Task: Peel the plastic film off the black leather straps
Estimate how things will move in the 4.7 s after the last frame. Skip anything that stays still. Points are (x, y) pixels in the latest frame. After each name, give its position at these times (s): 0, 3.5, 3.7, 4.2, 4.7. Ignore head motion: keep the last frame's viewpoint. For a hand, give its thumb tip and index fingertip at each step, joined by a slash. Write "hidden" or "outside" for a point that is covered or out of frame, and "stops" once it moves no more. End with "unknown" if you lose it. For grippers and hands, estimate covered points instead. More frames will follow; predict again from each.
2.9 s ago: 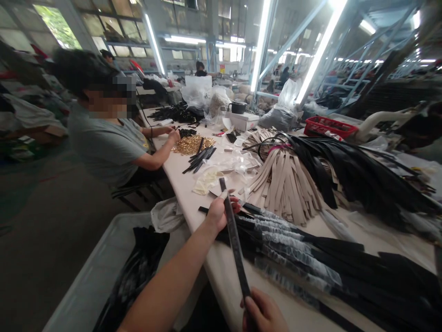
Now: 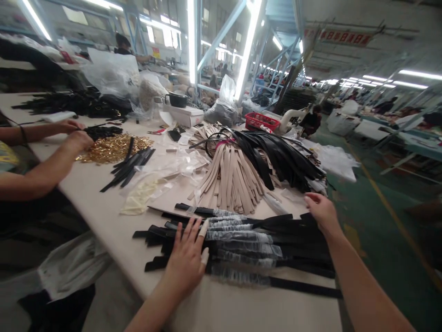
clear plastic film sleeve: hidden (188, 232) (185, 233) (192, 233) (167, 241)
left hand: (207, 247)/(208, 224) (200, 256)/(204, 257) (197, 248)/(199, 250) (198, 258)/(203, 261) (185, 270)/(191, 272)
right hand: (305, 197)/(305, 195) (211, 273)/(208, 284) (210, 290)/(205, 306) (206, 287)/(202, 301) (205, 303)/(202, 323)

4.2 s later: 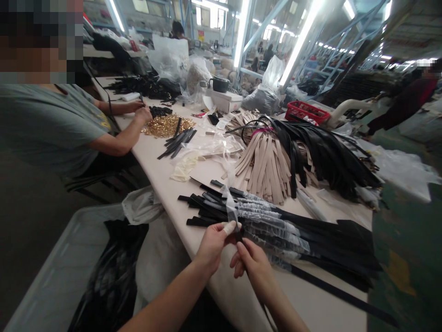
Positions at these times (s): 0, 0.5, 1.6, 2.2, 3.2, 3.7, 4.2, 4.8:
black leather strap: (261, 300) (245, 282) (233, 258) (241, 262) (239, 261) (240, 255) (222, 248) (231, 227)
clear plastic film sleeve: (230, 201) (210, 201) (208, 203) (218, 199) (226, 213) (230, 218) (220, 239) (228, 239)
left hand: (234, 220)/(237, 225) (223, 226)/(226, 230) (229, 228)/(241, 237) (237, 228)/(245, 244) (229, 224)/(234, 228) (234, 245)/(236, 250) (206, 178)/(213, 178) (236, 225)/(239, 233)
right hand: (238, 244)/(233, 254) (236, 255)/(231, 269) (239, 264)/(230, 277) (242, 267)/(234, 280) (240, 266)/(233, 280) (238, 260)/(232, 265) (231, 275)/(230, 272) (276, 188)/(270, 184)

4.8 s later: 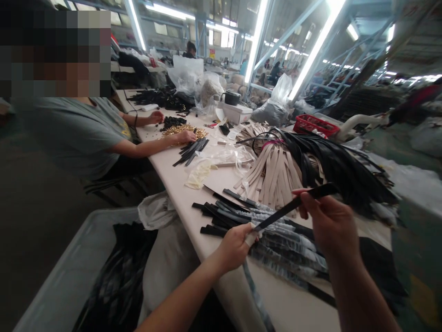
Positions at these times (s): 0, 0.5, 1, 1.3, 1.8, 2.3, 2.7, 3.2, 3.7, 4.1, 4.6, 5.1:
black leather strap: (253, 236) (309, 267) (282, 219) (280, 217) (281, 216) hidden hidden hidden hidden hidden hidden hidden
clear plastic film sleeve: (249, 249) (301, 267) (271, 218) (276, 215) (275, 214) hidden hidden hidden hidden hidden hidden hidden
black leather strap: hidden hidden hidden hidden hidden (299, 166) (302, 164) (312, 195) (340, 286) (274, 292) (280, 302) (281, 301)
clear plastic film sleeve: hidden hidden hidden hidden hidden hidden (247, 179) (243, 182) (250, 204) (258, 210) (260, 211) (250, 215)
left hand: (256, 235)/(259, 243) (259, 276)/(274, 264) (236, 221)/(244, 214) (235, 219)/(241, 219) (227, 216)/(240, 204) (237, 203)/(240, 201) (246, 194)/(247, 192) (244, 189)/(243, 193) (254, 214)/(253, 216) (262, 220)/(260, 224) (266, 227)/(264, 236) (256, 243)/(256, 256)

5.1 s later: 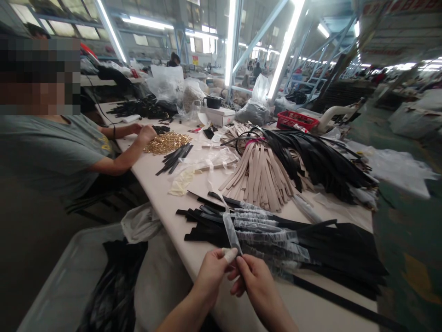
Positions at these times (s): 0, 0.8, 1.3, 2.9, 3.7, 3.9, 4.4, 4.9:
black leather strap: (257, 300) (237, 290) (233, 280) (236, 282) (233, 279) (235, 280) (232, 277) (232, 277)
clear plastic film sleeve: (227, 217) (220, 216) (217, 221) (217, 220) (212, 217) (222, 220) (223, 226) (224, 229)
left hand: (233, 244)/(234, 258) (232, 243)/(238, 253) (229, 245)/(235, 256) (228, 240)/(236, 257) (230, 245)/(238, 260) (235, 251)/(240, 266) (230, 246)/(237, 254) (228, 239)/(236, 243)
right hand: (237, 259)/(232, 272) (239, 287)/(230, 307) (234, 290)/(227, 304) (238, 289)/(231, 311) (235, 286)/(227, 309) (235, 284)/(228, 296) (231, 286)/(223, 300) (234, 283)/(225, 304)

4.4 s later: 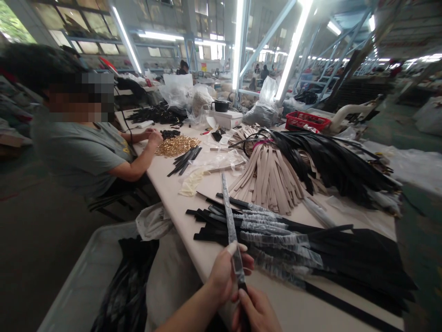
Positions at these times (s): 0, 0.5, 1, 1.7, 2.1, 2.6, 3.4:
black leather strap: (240, 277) (241, 276) (240, 282) (239, 282) (237, 279) (243, 265) (247, 283)
left hand: (238, 246)/(245, 254) (236, 239)/(244, 243) (232, 238)/(240, 240) (237, 247)/(241, 255) (232, 249)/(239, 258) (217, 203)/(228, 207) (235, 219)/(242, 222)
right hand: (239, 285)/(231, 299) (242, 283)/(233, 303) (241, 289)/(234, 310) (240, 284)/(232, 296) (247, 280)/(241, 288) (236, 242)/(231, 253) (231, 227)/(226, 237)

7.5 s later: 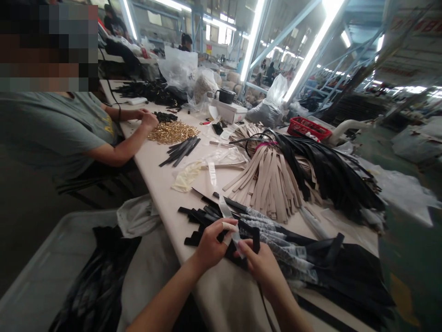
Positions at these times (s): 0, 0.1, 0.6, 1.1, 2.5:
black leather strap: hidden (257, 294) (258, 307) outside (254, 310)
clear plastic film sleeve: (224, 207) (223, 208) (235, 217) (231, 221) (221, 221)
left hand: (233, 232)/(238, 233) (233, 233)/(237, 233) (240, 253)/(242, 255) (240, 252)/(240, 253) (232, 247)/(233, 255)

